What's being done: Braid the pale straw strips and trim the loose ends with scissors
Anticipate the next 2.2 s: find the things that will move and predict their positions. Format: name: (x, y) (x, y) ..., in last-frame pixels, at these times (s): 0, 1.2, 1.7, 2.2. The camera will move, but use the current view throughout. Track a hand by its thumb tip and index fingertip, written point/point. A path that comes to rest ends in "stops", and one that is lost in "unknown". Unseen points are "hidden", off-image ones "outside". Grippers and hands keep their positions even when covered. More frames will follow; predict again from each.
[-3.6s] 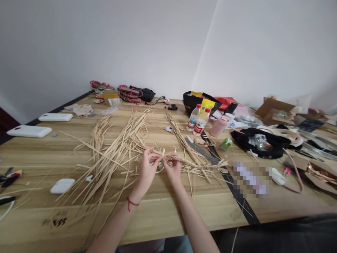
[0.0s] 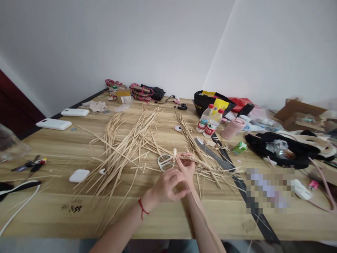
left hand: (190, 193)/(187, 184) (172, 163)/(172, 160) (171, 163)/(169, 164) (172, 163)/(168, 162)

